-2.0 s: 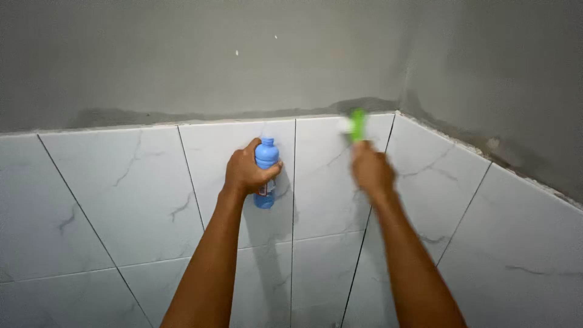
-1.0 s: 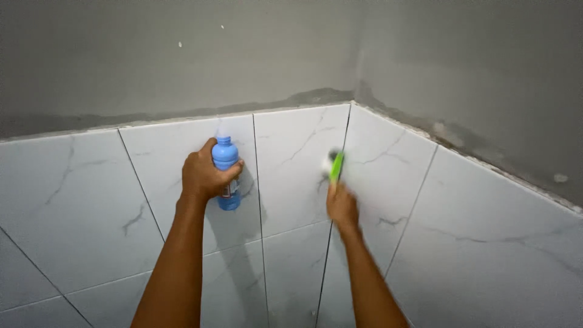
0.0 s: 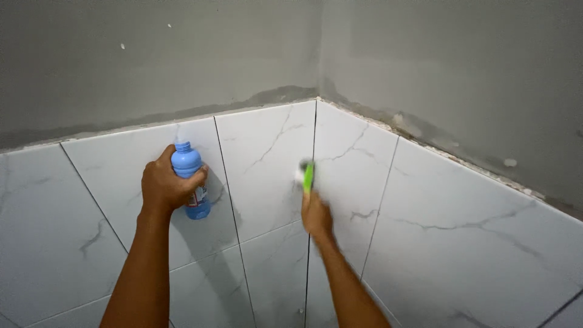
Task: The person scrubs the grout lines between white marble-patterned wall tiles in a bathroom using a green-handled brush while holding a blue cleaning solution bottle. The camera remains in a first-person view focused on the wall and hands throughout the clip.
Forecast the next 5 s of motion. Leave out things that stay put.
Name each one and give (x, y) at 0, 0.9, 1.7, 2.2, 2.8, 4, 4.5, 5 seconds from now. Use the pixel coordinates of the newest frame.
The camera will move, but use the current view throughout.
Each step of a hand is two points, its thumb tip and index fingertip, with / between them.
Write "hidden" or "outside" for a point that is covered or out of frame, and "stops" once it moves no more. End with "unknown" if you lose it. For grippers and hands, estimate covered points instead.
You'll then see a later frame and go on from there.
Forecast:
green-handled scrub brush: (308, 180) (305, 132) (318, 159) (293, 134) (291, 170) (286, 246) (275, 193) (255, 135)
right hand: (306, 196)/(309, 201) (302, 146)/(306, 155) (317, 193)/(322, 171) (299, 158)/(297, 145) (295, 193)/(294, 183) (294, 272)/(291, 258) (282, 221)/(280, 208) (264, 168)/(262, 151)

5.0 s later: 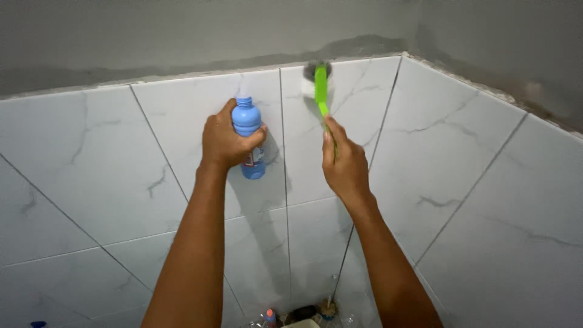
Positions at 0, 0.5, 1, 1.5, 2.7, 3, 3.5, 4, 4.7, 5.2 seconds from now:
green-handled scrub brush: (322, 97) (304, 190) (302, 211) (298, 110) (278, 146) (292, 136) (297, 109) (301, 203) (297, 226) (297, 208)
right hand: (327, 137)/(326, 117) (311, 220)/(311, 204) (308, 240)/(307, 225) (307, 150)/(304, 130) (288, 179)/(285, 161) (298, 172)/(296, 153) (302, 144)/(302, 125) (305, 230)/(304, 213) (301, 253)/(303, 234) (299, 236)/(303, 217)

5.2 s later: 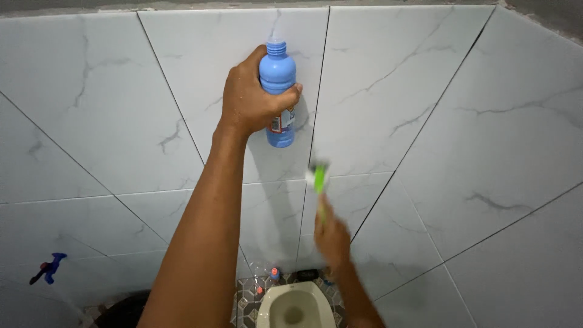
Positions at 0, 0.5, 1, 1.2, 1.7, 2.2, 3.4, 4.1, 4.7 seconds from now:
green-handled scrub brush: (320, 185) (342, 122) (340, 145) (357, 102) (326, 149) (328, 202) (333, 136) (330, 123) (326, 32)
right hand: (318, 215)/(325, 195) (333, 159)/(342, 137) (336, 177)/(344, 154) (349, 141)/(358, 115) (324, 183)/(329, 160) (325, 228)/(329, 209) (327, 170)/(330, 145) (329, 160)/(331, 131) (324, 87)/(327, 46)

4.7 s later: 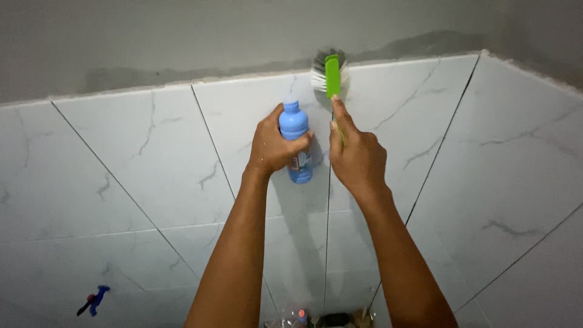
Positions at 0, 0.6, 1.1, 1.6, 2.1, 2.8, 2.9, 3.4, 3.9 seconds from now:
green-handled scrub brush: (333, 87) (343, 79) (346, 204) (368, 128) (359, 84) (375, 122) (389, 81) (372, 194) (368, 183)
left hand: (311, 137)/(298, 117) (313, 140)/(299, 120) (310, 134)/(298, 126) (313, 137)/(298, 119) (313, 140)/(299, 120) (312, 139)/(298, 121) (312, 139)/(299, 122) (311, 141)/(298, 122) (313, 134)/(296, 130)
right hand: (335, 128)/(335, 97) (341, 119)/(343, 91) (347, 232)/(350, 211) (371, 167)/(374, 140) (357, 123)/(360, 94) (369, 160)/(376, 136) (380, 124)/(386, 95) (371, 221)/(375, 202) (366, 209)/(375, 187)

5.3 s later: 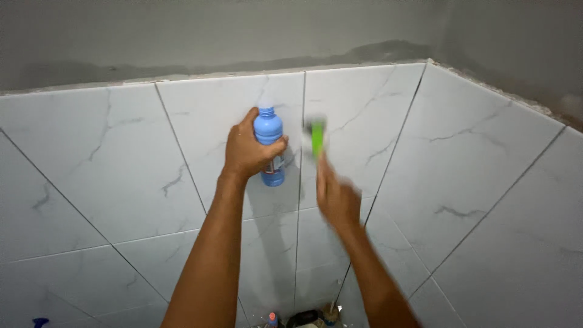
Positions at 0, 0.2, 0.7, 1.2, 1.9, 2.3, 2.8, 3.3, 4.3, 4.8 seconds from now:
blue cleaning solution bottle: (270, 146) (267, 144) (268, 147) (273, 148) (254, 205) (245, 211) stops
green-handled scrub brush: (318, 146) (310, 228) (319, 140) (351, 173) (352, 187) (323, 201) (308, 223) (310, 216) (342, 153) (345, 150)
left hand: (283, 142)/(268, 123) (283, 137)/(266, 127) (284, 142)/(268, 119) (289, 144)/(271, 127) (270, 202)/(253, 194) (259, 209)/(248, 196) stops
right hand: (322, 175)/(322, 154) (313, 252)/(315, 235) (317, 170)/(323, 151) (348, 197)/(352, 182) (344, 207)/(354, 195) (317, 222)/(319, 212) (303, 244)/(311, 230) (305, 238)/(309, 223) (335, 181)/(342, 164) (337, 177)/(345, 158)

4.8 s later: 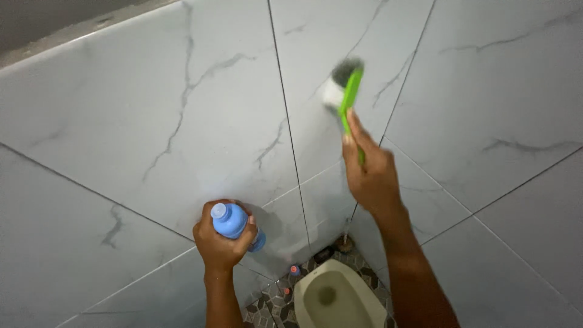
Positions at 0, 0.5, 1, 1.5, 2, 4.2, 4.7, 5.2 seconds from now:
blue cleaning solution bottle: (237, 226) (236, 227) (236, 229) (237, 228) (237, 228) (237, 227) (265, 213) (266, 206)
green-handled scrub brush: (347, 100) (335, 161) (315, 196) (306, 206) (327, 150) (352, 124) (328, 171) (315, 197)
left hand: (252, 218)/(233, 207) (251, 219)/(232, 209) (253, 219)/(234, 208) (253, 218)/(232, 209) (252, 219)/(234, 208) (252, 217)/(230, 209) (280, 204)/(260, 195) (283, 199)/(266, 195)
right hand: (346, 143)/(350, 112) (338, 190)/(341, 167) (318, 223)/(319, 205) (310, 234)/(310, 213) (327, 190)/(325, 173) (349, 164)/(351, 148) (328, 206)/(325, 185) (324, 221)/(324, 199)

